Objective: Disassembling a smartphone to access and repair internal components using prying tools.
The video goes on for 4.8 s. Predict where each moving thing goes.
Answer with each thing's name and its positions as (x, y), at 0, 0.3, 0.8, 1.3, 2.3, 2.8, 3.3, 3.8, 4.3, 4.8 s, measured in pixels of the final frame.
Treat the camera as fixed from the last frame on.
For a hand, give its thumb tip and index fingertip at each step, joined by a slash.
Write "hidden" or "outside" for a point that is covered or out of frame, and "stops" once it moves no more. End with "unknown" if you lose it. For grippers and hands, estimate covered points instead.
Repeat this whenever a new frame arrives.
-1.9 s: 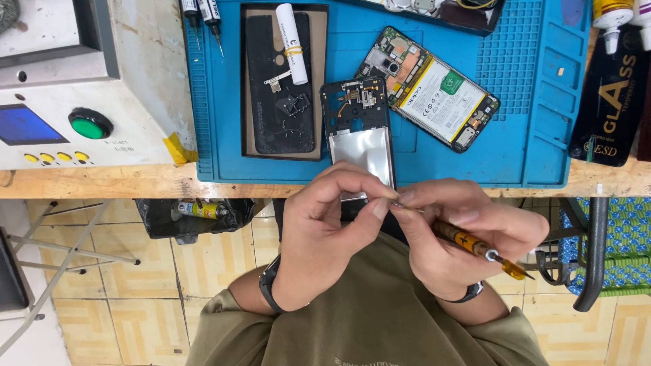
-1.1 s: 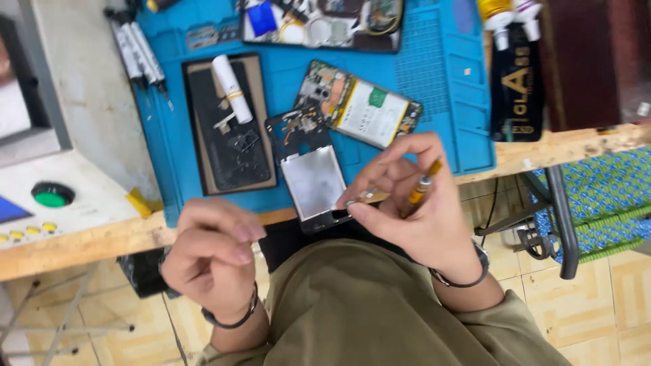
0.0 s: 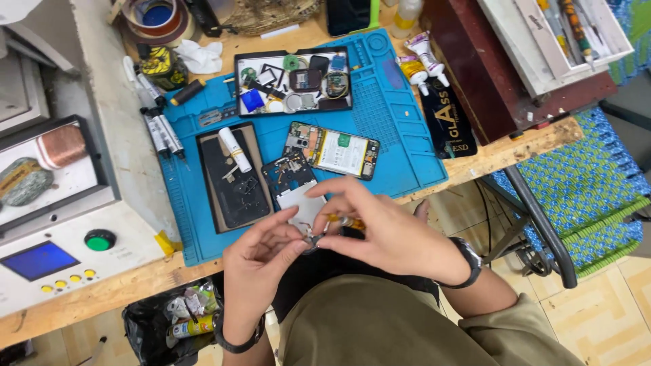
small fingerprint sensor with flex cable: (311, 239) (242, 208) (222, 221) (222, 235) (236, 235) (227, 237) (230, 234) stops
orange-handled prying knife: (347, 221) (422, 139) hidden hidden hidden hidden hidden hidden hidden hidden
black rotary tool with thin metal rod: hidden hidden hidden hidden hidden (264, 279) (279, 276) stops
left hand: (304, 244)/(295, 210) (243, 217)/(243, 207) (227, 225)/(220, 225) (224, 235)/(216, 237) (232, 237)/(232, 225) (227, 240)/(227, 227) (232, 238)/(230, 226) stops
right hand: (322, 242)/(313, 196) (421, 145)/(413, 131) (599, 30)/(601, 14) outside outside/(268, 331) (259, 276)/(261, 236) (275, 275)/(267, 238) (278, 279)/(269, 240) stops

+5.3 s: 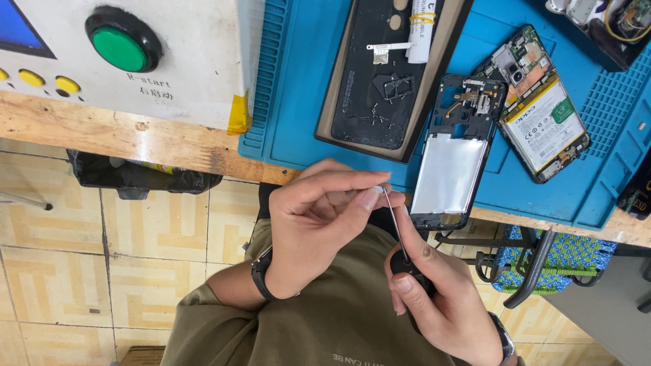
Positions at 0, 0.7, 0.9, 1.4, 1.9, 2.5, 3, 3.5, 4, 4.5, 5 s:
small fingerprint sensor with flex cable: (377, 189) (376, 197) (375, 197) (374, 198) (374, 197) (378, 194) (375, 209) (356, 215) (363, 213) stops
black rotary tool with thin metal rod: (409, 278) (412, 286) (410, 285) (408, 286) (408, 286) (411, 284) (412, 292) stops
left hand: (377, 196)/(385, 179) (370, 202)/(370, 190) (370, 202)/(371, 190) (369, 204)/(369, 192) (370, 205)/(371, 188) (370, 200)/(370, 184) (373, 220)/(362, 200) (364, 219)/(371, 200) (365, 229)/(362, 185) (368, 228)/(358, 192) (369, 230)/(353, 188)
right hand: (397, 277)/(396, 207) (403, 288)/(396, 214) (401, 289)/(396, 215) (398, 289)/(391, 216) (398, 290)/(391, 215) (400, 285)/(395, 213) (407, 303)/(396, 227) (405, 314)/(390, 239) (401, 310)/(390, 233) stops

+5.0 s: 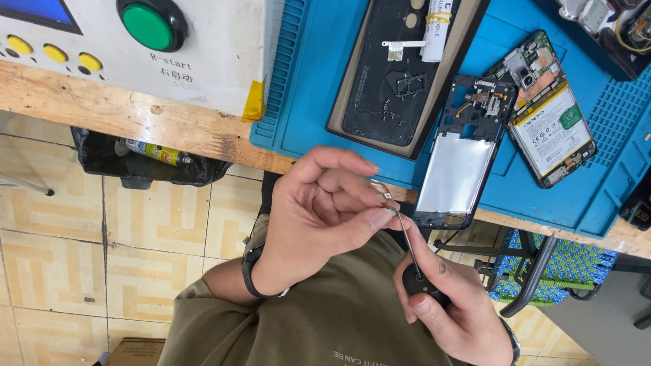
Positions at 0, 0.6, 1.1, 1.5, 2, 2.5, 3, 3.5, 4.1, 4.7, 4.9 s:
small fingerprint sensor with flex cable: (388, 202) (389, 204) (390, 204) (391, 204) (392, 206) (396, 211) (396, 210) (396, 213) (396, 212) (400, 216) (383, 192)
left hand: (387, 218)/(373, 176) (388, 219)/(373, 177) (387, 219)/(373, 177) (387, 219)/(373, 176) (390, 222)/(377, 177) (389, 225)/(381, 193) (383, 227)/(384, 203) (383, 229)/(371, 205) (381, 228)/(366, 204) (386, 231)/(377, 200) (376, 208)/(388, 180)
right hand: (415, 299)/(405, 225) (414, 299)/(406, 226) (413, 297)/(406, 225) (413, 294)/(406, 223) (415, 298)/(408, 225) (415, 302)/(406, 229) (414, 307)/(405, 232) (407, 310)/(402, 232) (405, 305)/(401, 231) (413, 308)/(404, 233) (412, 306)/(405, 233)

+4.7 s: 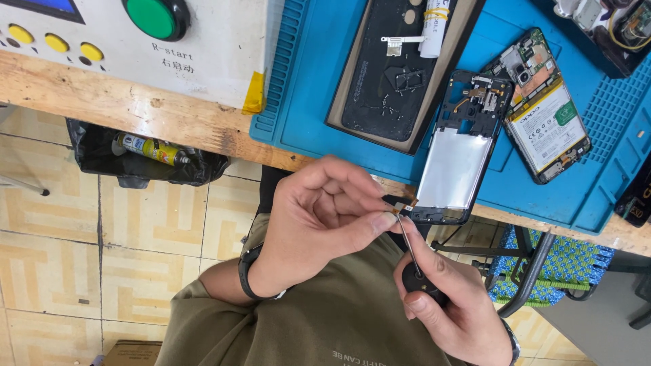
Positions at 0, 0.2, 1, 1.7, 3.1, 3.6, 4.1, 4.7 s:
small fingerprint sensor with flex cable: (400, 210) (383, 187) (383, 199) (381, 200) (370, 87) stops
black rotary tool with thin metal rod: (423, 285) (422, 286) (426, 278) (422, 280) (446, 304) (422, 290) (424, 288) (450, 305)
left hand: (387, 222)/(379, 191) (377, 199)/(389, 171) (383, 206)/(380, 199) (379, 207)/(371, 203) (397, 274)/(410, 276) (363, 256)/(360, 269) (341, 260)/(333, 262) (246, 225)/(263, 223)
right hand: (414, 299)/(404, 226) (413, 298)/(406, 226) (410, 292)/(413, 215) (405, 288)/(407, 213) (422, 314)/(390, 264) (407, 298)/(368, 261) (407, 289)/(357, 267) (431, 294)/(387, 272)

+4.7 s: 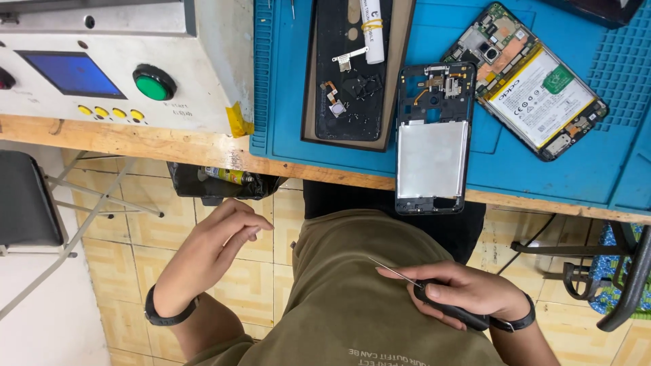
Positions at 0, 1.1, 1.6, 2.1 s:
black rotary tool with thin metal rod: (446, 302) (465, 330) outside hidden
left hand: (251, 231)/(267, 229) (393, 312)/(405, 314) (355, 263)/(373, 265) (380, 269)/(362, 262)
right hand: (425, 290)/(383, 270) (443, 343)/(398, 302) outside unknown

